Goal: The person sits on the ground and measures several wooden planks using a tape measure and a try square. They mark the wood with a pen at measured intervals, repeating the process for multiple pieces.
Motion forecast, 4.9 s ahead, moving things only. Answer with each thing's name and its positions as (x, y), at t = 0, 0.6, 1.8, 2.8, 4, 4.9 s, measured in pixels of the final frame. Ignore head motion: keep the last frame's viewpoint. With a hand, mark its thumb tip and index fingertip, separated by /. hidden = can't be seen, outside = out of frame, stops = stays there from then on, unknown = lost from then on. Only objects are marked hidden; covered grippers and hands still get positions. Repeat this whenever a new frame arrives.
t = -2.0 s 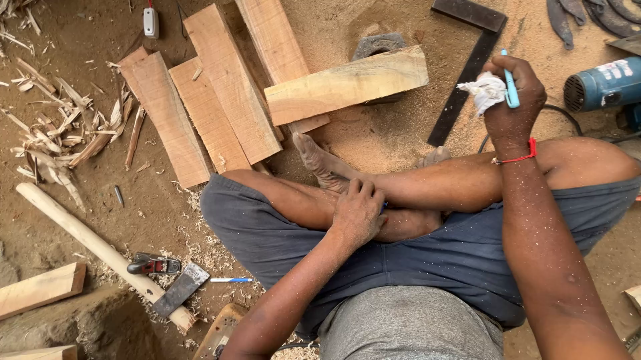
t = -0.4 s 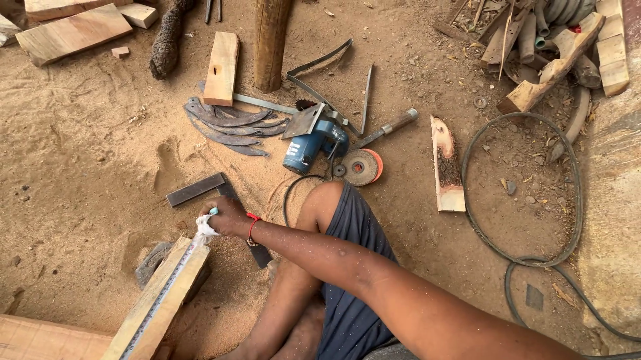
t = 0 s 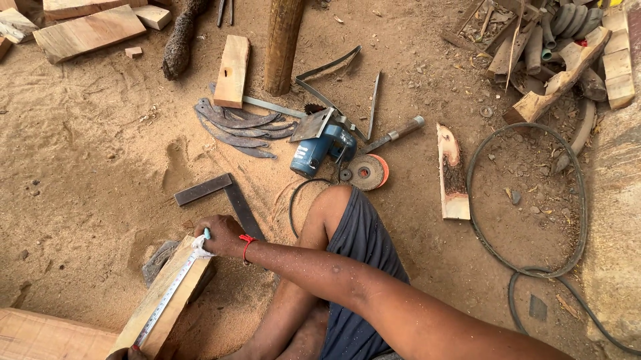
blue tape measure: hidden (153, 331) (148, 335) (148, 334) (148, 334) outside
light blue pen: (206, 234) (216, 225) (234, 225) (227, 238) (222, 235) (222, 228)
left hand: (151, 330)/(133, 339) (159, 309)/(147, 319) (157, 319)/(148, 328) (156, 316)/(146, 326) (155, 316)/(147, 327) outside
right hand: (188, 242)/(190, 235) (194, 240)/(195, 226) (212, 246)/(211, 242) (205, 259)/(208, 251) (200, 253)/(199, 248) (207, 239)/(205, 241)

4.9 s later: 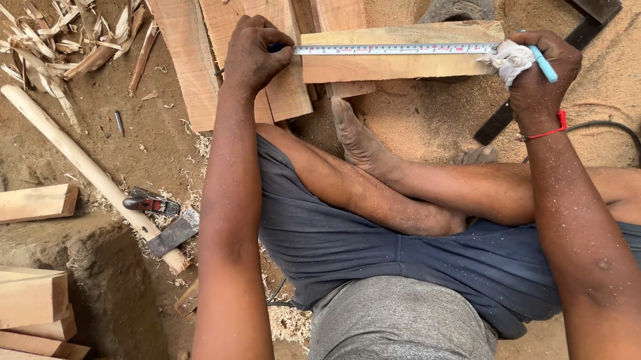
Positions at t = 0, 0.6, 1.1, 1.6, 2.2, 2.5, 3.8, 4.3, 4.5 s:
blue tape measure: (274, 48) (283, 51) (374, 150) (385, 175) (398, 202) stops
dark metal try square: (579, 38) (579, 38) (579, 38) (579, 38) (579, 38) (579, 38) outside (486, 23) (480, 28)
light blue pen: (539, 59) (534, 60) (609, 65) (569, 55) outside outside outside (487, 140) (465, 127)
left hand: (288, 51)/(289, 44) (297, 51)/(294, 46) (396, 148)/(393, 142) (430, 215)/(431, 187) (528, 67)/(532, 44) (575, 4)/outside (562, 37)/(589, 7) (403, 121)/(427, 115) (413, 111)/(419, 109)
right hand: (511, 48)/(508, 47) (514, 40)/(512, 40) (600, 57)/(601, 56) (563, 47)/(597, 51) outside outside outside/(640, 57) (471, 114)/(449, 104) (490, 129)/(448, 103)

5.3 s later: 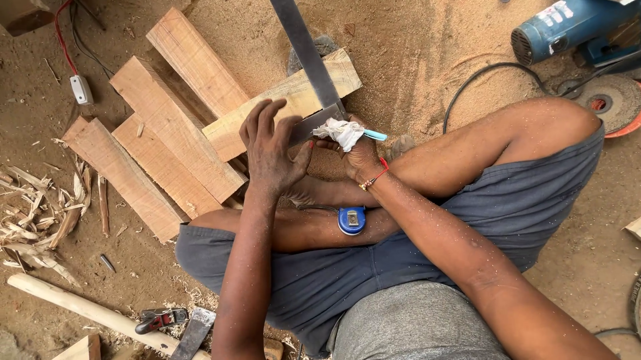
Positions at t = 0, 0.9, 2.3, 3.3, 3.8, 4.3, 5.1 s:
dark metal try square: (316, 70) (323, 67) (327, 67) (328, 70) (329, 72) (341, 69) (327, 93)
light blue pen: (367, 133) (376, 131) (376, 70) (382, 106) (384, 122) (431, 92) (406, 76)
left hand: (310, 148)/(298, 118) (332, 137)/(334, 80) (332, 127)/(336, 82) (334, 121)/(335, 84) (335, 127)/(337, 81) (310, 126)/(286, 86) (306, 119)/(291, 100)
right hand: (337, 119)/(333, 115) (351, 116)/(344, 109) (352, 71)/(350, 58) unknown

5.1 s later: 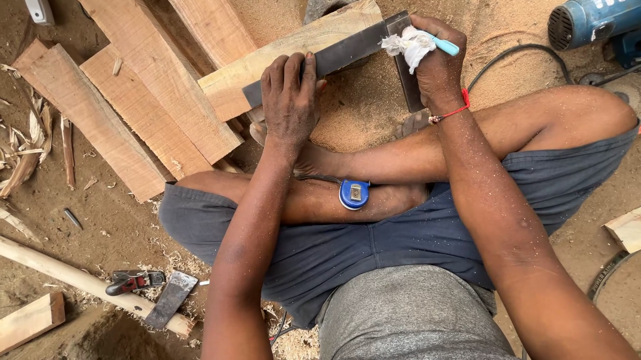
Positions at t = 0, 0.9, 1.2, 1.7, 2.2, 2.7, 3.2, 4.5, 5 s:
dark metal try square: (346, 52) (341, 55) (342, 54) (324, 63) (347, 50) (337, 26) (339, 25) (335, 27) (343, 35)
light blue pen: (441, 44) hidden hidden (342, 18) (446, 58) (440, 40) (439, 40) (356, 44) (447, 33)
left hand: (320, 79)/(308, 54) (309, 73)/(307, 53) (308, 74)/(307, 54) (307, 77)/(306, 59) (311, 74)/(307, 54) (304, 38)/(300, 26) (303, 34)/(300, 27) (303, 33)/(301, 29) (307, 35)/(297, 23)
right hand: (406, 33)/(407, 17) outside/(376, 12) (388, 6)/(385, 11) (326, 42)/(339, 36) (406, 50)/(411, 40) (405, 28)/(409, 15) (408, 27)/(414, 12) (329, 48)/(342, 40) (408, 23)/(408, 17)

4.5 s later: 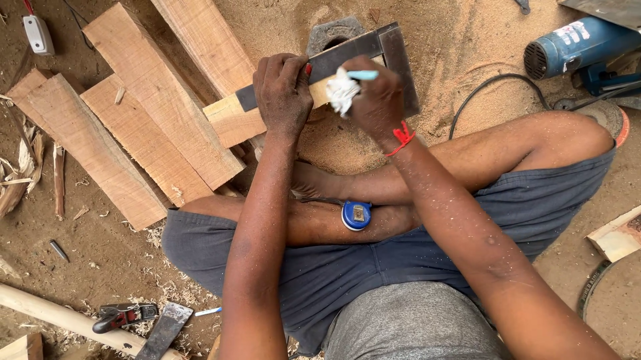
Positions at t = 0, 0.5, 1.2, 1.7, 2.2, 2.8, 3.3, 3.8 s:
dark metal try square: (339, 59) (345, 66) (363, 61) (369, 58) (362, 58) (362, 58) (363, 59) (365, 53)
light blue pen: (359, 75) (440, 65) (431, 120) (483, 79) (423, 38) (436, 38) (444, 65) (448, 95)
left hand: (308, 65)/(306, 61) (310, 66)/(302, 56) (385, 80)/(338, 15) (389, 75)/(339, 17) (385, 73)/(335, 23) (386, 73)/(334, 23) (389, 74)/(334, 22) (396, 97)/(366, 51)
right hand: (333, 79)/(345, 71) (404, 56)/(404, 50) (400, 106)/(401, 102) (455, 56)/(455, 45) (398, 40)/(394, 31) (404, 48)/(405, 41) (415, 63)/(419, 53) (422, 86)/(423, 74)

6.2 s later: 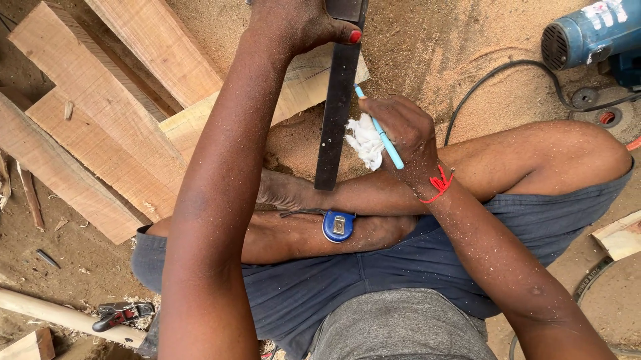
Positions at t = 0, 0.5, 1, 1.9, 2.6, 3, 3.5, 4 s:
pale yellowish wooden plank: (278, 96) (278, 96) (278, 96) (214, 11) (198, 24) (211, 33) (211, 53) (211, 53)
light blue pen: (379, 127) (372, 135) (466, 97) (428, 82) (425, 85) (425, 88) (405, 93) (423, 85)
right hand: (363, 113)/(366, 96) (350, 123)/(359, 100) (425, 80)/(427, 70) (408, 77)/(414, 61) (404, 80)/(411, 61) (399, 84)/(404, 66) (382, 97)/(397, 92) (399, 88)/(413, 65)

